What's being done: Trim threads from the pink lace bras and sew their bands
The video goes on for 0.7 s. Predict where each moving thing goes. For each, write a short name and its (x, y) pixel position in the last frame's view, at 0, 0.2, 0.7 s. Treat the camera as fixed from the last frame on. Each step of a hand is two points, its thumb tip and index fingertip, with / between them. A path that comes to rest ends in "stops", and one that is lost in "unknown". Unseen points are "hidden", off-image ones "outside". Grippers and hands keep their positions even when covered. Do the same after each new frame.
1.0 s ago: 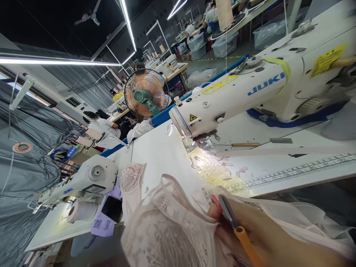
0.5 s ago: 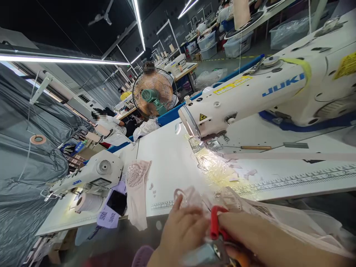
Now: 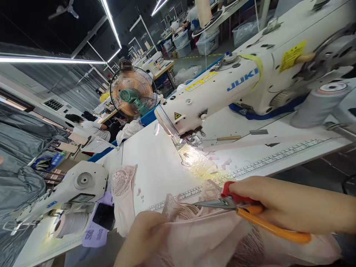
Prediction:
scissors with red and orange handles: (236, 204) (230, 198) (226, 189)
pink lace bra with straps: (209, 234) (209, 232) (237, 233)
left hand: (167, 223)/(167, 233) (170, 209)/(175, 209) (220, 203)/(214, 209)
right hand: (256, 211)/(251, 213) (242, 206)/(240, 202) (233, 198)/(241, 191)

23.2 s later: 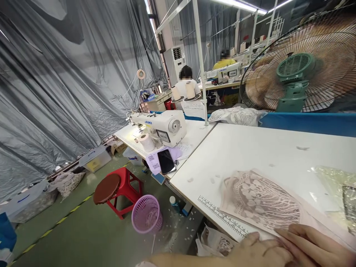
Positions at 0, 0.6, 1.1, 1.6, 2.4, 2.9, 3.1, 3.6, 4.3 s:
pink lace bra with straps: (216, 243) (216, 243) (216, 243) (216, 243) (216, 243) outside outside outside outside
pink lace bra with wide band: hidden (272, 206) (299, 214) (297, 214) (291, 211) (291, 213) (290, 211) (293, 211) (327, 233)

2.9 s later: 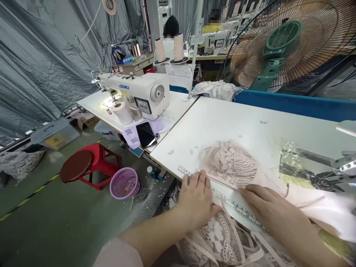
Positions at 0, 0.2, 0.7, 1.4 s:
pink lace bra with straps: (222, 241) (223, 239) outside outside
pink lace bra with wide band: (250, 172) (251, 171) (253, 170) (274, 183)
left hand: (225, 205)/(210, 177) (220, 204)/(206, 178) (255, 262)/(259, 245) (244, 200)/(240, 170)
right hand: (252, 197)/(241, 192) (252, 197)/(241, 192) (250, 186)/(243, 188) (280, 220)/(257, 214)

